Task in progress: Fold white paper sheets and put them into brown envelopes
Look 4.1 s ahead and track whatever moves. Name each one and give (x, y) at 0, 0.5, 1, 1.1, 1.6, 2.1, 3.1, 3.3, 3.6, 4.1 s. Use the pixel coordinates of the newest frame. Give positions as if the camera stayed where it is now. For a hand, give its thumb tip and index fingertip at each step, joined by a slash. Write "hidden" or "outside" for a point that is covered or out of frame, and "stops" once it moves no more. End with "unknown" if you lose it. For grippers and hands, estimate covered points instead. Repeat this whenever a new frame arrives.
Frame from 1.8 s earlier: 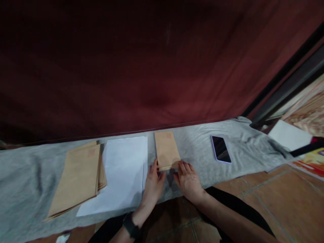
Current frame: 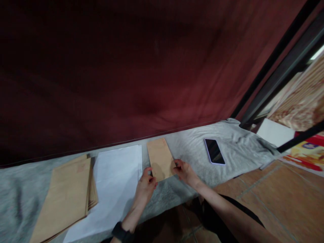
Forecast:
brown envelope: (161, 159) (160, 158) (161, 158) (162, 157) (161, 158) (161, 158) (161, 158) (161, 156) (161, 155) (164, 153)
left hand: (157, 178)/(154, 170) (153, 180)/(155, 170) (156, 184)/(161, 172) (159, 187)/(165, 172) (171, 197)/(167, 176) (174, 202)/(168, 179) (174, 199)/(168, 177) (174, 199)/(168, 177) (173, 197)/(167, 176) (164, 181)/(159, 166)
right hand: (175, 170)/(171, 166) (173, 171)/(168, 164) (167, 193)/(161, 178) (168, 192)/(163, 178) (173, 193)/(167, 178) (178, 190)/(172, 175) (177, 171)/(175, 170) (173, 170)/(175, 168) (173, 169)/(176, 166) (174, 166)/(179, 163)

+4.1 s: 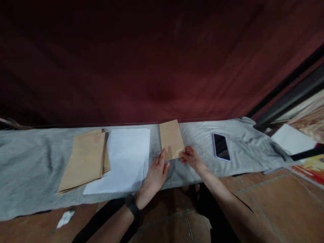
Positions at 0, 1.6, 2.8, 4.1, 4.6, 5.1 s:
brown envelope: (172, 139) (189, 139) (190, 139) (194, 138) stops
left hand: (168, 164)/(166, 150) (163, 166)/(172, 161) (98, 157)/(75, 159) unknown
right hand: (180, 153)/(184, 151) (200, 152)/(200, 149) (179, 155)/(179, 147) (150, 164)/(145, 165) (145, 167)/(139, 164) (144, 166)/(140, 163)

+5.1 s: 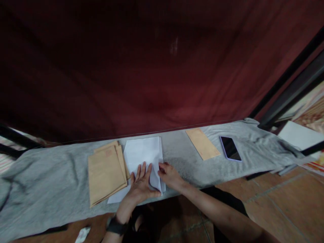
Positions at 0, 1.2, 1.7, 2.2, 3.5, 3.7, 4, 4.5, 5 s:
white paper sheet: (143, 166) (178, 159) (181, 156) (178, 155) (180, 158) stops
left hand: (157, 194)/(150, 165) (184, 180)/(181, 163) (174, 161)/(170, 151) (171, 158)/(167, 153) (172, 159)/(170, 155) unknown
right hand: (160, 172)/(155, 169) (198, 156)/(197, 156) (201, 155)/(200, 156) (197, 153)/(197, 155) (207, 143)/(205, 138) (192, 149)/(188, 143) (177, 165)/(175, 154) (183, 160)/(181, 151) (189, 161)/(188, 151)

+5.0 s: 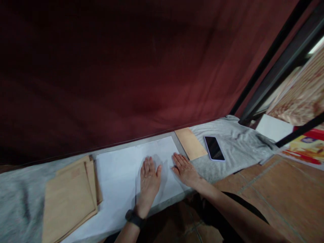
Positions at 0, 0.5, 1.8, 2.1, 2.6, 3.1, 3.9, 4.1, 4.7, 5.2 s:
white paper sheet: (161, 168) (162, 169) (161, 169) (162, 169) (161, 171) (168, 174) (165, 168) (165, 167) stops
left hand: (159, 168)/(151, 159) (156, 172)/(150, 164) (161, 203)/(166, 180) (156, 204)/(167, 183) (161, 195)/(162, 201) (153, 202)/(157, 188) (154, 174)/(151, 183) (152, 173)/(149, 183) (149, 170)/(148, 175) (149, 170)/(148, 173)
right hand: (174, 169)/(173, 157) (174, 169)/(173, 158) (186, 198)/(176, 171) (187, 195)/(176, 173) (189, 181)/(183, 179) (193, 179)/(198, 185) (187, 165)/(187, 169) (186, 164)/(187, 167) (185, 161)/(183, 158) (165, 172)/(164, 161)

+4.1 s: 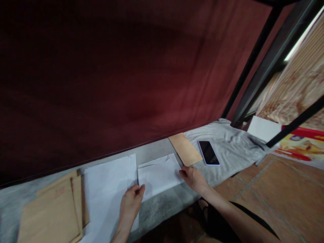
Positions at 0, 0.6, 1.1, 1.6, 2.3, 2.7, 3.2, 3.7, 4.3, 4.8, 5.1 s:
white paper sheet: (160, 176) (160, 174) (160, 174) (161, 174) (160, 174) (161, 174) (160, 169) (160, 171) (162, 179) stops
left hand: (146, 185)/(143, 196) (142, 181)/(142, 187) (143, 181)/(142, 185) (164, 179)/(159, 168) (160, 185)/(150, 173) (158, 193)/(157, 178) (153, 184)/(157, 174) (150, 176)/(148, 170) (151, 183)/(146, 173) (165, 180)/(156, 168) (161, 186)/(152, 173)
right hand: (182, 172)/(183, 175) (180, 168)/(179, 165) (160, 182)/(158, 170) (163, 182)/(159, 170) (172, 180)/(171, 166) (168, 194)/(164, 178) (168, 182)/(160, 175) (170, 167)/(167, 167) (160, 185)/(157, 173) (167, 177)/(164, 166) (170, 176)/(168, 164)

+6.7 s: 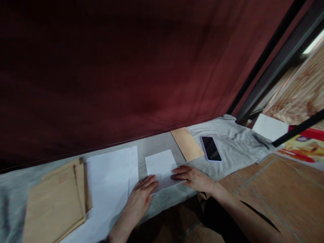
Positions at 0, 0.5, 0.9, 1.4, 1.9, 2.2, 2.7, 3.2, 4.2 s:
white paper sheet: (163, 171) (163, 174) (163, 176) (162, 177) (163, 173) (163, 172) (162, 168) (160, 164) (159, 163)
left hand: (145, 196)/(159, 184) (145, 198)/(161, 182) (150, 187)/(159, 176) (171, 162)/(173, 153) (151, 189)/(157, 177) (156, 199)/(162, 186) (154, 178)/(153, 177) (151, 165)/(150, 165) (147, 167)/(145, 168)
right hand: (180, 185)/(172, 181) (180, 192)/(168, 181) (181, 194)/(168, 184) (179, 195)/(167, 183) (179, 190)/(171, 184) (178, 188)/(172, 185) (176, 171)/(179, 176) (173, 160)/(173, 163) (171, 157)/(173, 155)

